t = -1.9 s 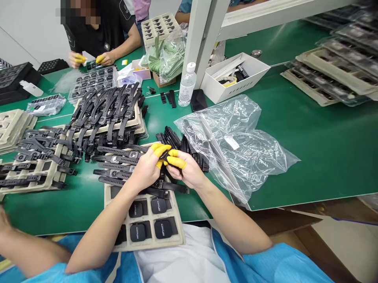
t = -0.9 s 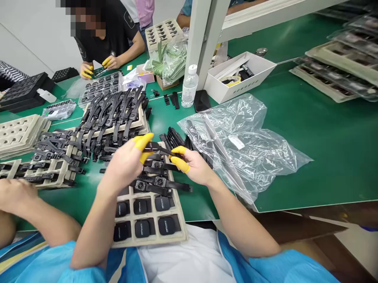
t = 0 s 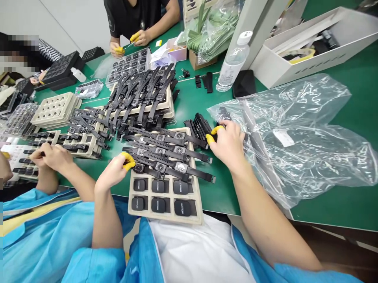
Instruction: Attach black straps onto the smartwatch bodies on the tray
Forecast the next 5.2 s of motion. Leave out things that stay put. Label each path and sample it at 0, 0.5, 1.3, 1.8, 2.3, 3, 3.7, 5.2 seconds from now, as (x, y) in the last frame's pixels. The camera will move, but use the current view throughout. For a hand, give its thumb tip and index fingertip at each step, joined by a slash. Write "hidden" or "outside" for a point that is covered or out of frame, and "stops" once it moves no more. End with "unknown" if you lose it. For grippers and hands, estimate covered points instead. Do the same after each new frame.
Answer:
black smartwatch body: (181, 187) (184, 187) (192, 138) (190, 143) (194, 142) (188, 142) (190, 143) (192, 138)
black watch strap pair: (211, 135) (225, 127) (203, 151) (200, 154) (203, 148) (210, 157) (195, 156) (202, 143)
left hand: (133, 162)/(132, 164) (182, 194)/(182, 194) (185, 144)/(200, 132) (182, 147)/(199, 135) (191, 149)/(202, 131) (194, 144)/(191, 138) (187, 145)/(197, 134) (184, 144)/(195, 122)
right hand: (210, 137)/(211, 135) (225, 126)/(228, 123) (200, 146)/(196, 149) (195, 148)/(194, 153) (201, 141)/(202, 149) (199, 141)/(194, 150) (192, 146)/(195, 152) (197, 148)/(196, 147)

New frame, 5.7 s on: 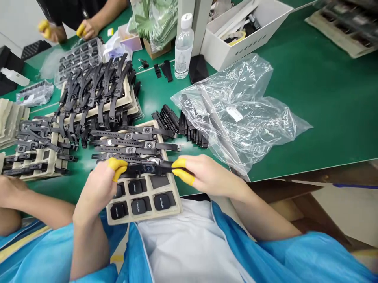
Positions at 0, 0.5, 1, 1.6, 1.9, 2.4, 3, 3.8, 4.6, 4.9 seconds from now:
black smartwatch body: (150, 168) (160, 182) stops
black smartwatch body: (135, 187) (135, 187) (140, 187) (130, 156) (149, 129) (153, 136) stops
black watch strap pair: (165, 167) (174, 183) stops
black watch strap pair: hidden hidden (184, 130) (181, 115) (164, 148) (168, 149) stops
left hand: (117, 170)/(124, 166) (131, 180)/(131, 177) (134, 197)/(137, 193) (127, 159)/(131, 151) (144, 136)/(152, 123) (149, 141)/(160, 128) (148, 144)/(159, 129) stops
right hand: (176, 171)/(173, 171) (188, 179)/(187, 174) (184, 135)/(179, 129) (181, 102)/(188, 100) (153, 136)/(156, 139) (155, 139)/(159, 143) stops

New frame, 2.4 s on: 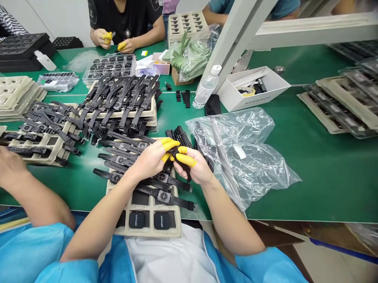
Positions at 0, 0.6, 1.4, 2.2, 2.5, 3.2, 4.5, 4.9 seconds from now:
black smartwatch body: (172, 150) (172, 150) (172, 151) (173, 152) (173, 152) (176, 148) (166, 143) (171, 152)
left hand: (165, 153)/(180, 144) (162, 156)/(177, 145) (163, 156)/(177, 145) (163, 157)/(178, 145) (163, 157)/(178, 145) (172, 155)/(180, 143) (164, 145)/(167, 136) (163, 153)/(177, 144)

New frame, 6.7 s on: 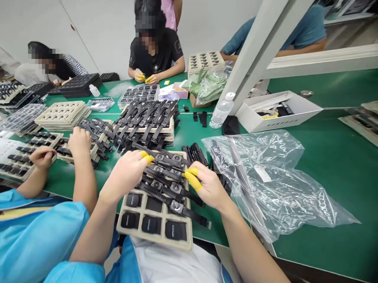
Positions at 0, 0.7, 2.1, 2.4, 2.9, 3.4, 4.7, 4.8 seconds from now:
black smartwatch body: (168, 168) (157, 202) stops
black smartwatch body: (133, 200) hidden (173, 155) (180, 163) (181, 166) (185, 164) (182, 165) (183, 166)
black watch strap pair: (180, 174) (169, 209) (172, 211) stops
black watch strap pair: hidden hidden (200, 174) (192, 182) (192, 181) (194, 179) (189, 177) (190, 179)
left hand: (144, 162)/(151, 162) (142, 192)/(146, 193) (171, 163)/(177, 151) (175, 167)/(188, 158) (172, 168)/(189, 159) (181, 169)/(191, 157) (178, 170)/(189, 161) (179, 170)/(190, 160)
right hand: (187, 173)/(186, 179) (178, 215)/(181, 219) (196, 156)/(192, 161) (184, 168)/(182, 171) (183, 170)/(182, 173) (189, 165)/(191, 162) (186, 168)/(185, 162) (188, 166)/(186, 161)

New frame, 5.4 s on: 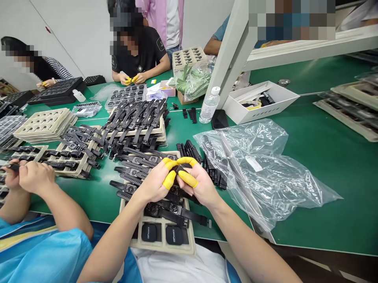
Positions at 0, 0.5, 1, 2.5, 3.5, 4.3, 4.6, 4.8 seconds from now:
black smartwatch body: (177, 168) (166, 168) (174, 165) (167, 172) (133, 206) stops
black smartwatch body: (174, 235) (174, 235) (174, 235) (174, 235) (174, 235) (179, 233) (179, 169) (174, 161)
black watch strap pair: (185, 182) (178, 180) (186, 184) (181, 176) (117, 201) stops
black watch strap pair: hidden hidden hidden hidden (183, 155) (208, 147) (197, 170) (196, 171)
left hand: (174, 173)/(182, 164) (154, 157)/(152, 154) (172, 170)/(178, 157) (149, 174)/(158, 161) (153, 231)/(157, 229) (174, 236)/(173, 237) (175, 178)/(174, 177) (174, 166)/(177, 160)
right hand: (180, 170)/(178, 164) (176, 176)/(180, 186) (177, 172)/(178, 175) (177, 183)/(175, 181) (178, 153)/(177, 151) (199, 134)/(204, 132) (191, 153)/(190, 158) (190, 157)/(191, 160)

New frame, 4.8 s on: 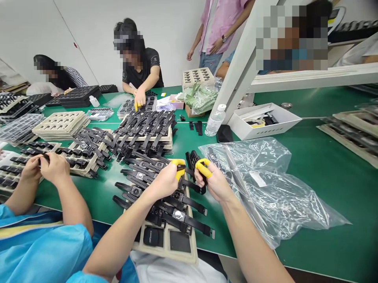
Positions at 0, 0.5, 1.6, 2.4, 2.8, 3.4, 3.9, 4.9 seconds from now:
black smartwatch body: (181, 167) (182, 166) (191, 169) (192, 170) (186, 165) (190, 169) (193, 170) (189, 169)
black watch strap pair: (203, 178) (202, 181) (201, 182) (201, 184) (200, 183) (197, 183) (198, 180) (197, 174)
left hand: (181, 171)/(184, 166) (180, 169)/(187, 162) (181, 175)/(195, 164) (188, 177)/(195, 168) (185, 167)/(182, 162) (186, 174)/(196, 165) (185, 173)/(198, 164) (183, 174)/(193, 160)
right hand: (197, 164)/(198, 168) (193, 170)/(193, 178) (195, 171)/(193, 174) (195, 169)/(197, 170) (195, 170)/(189, 180) (190, 174)/(189, 179) (194, 170)/(192, 175) (191, 175)/(190, 176)

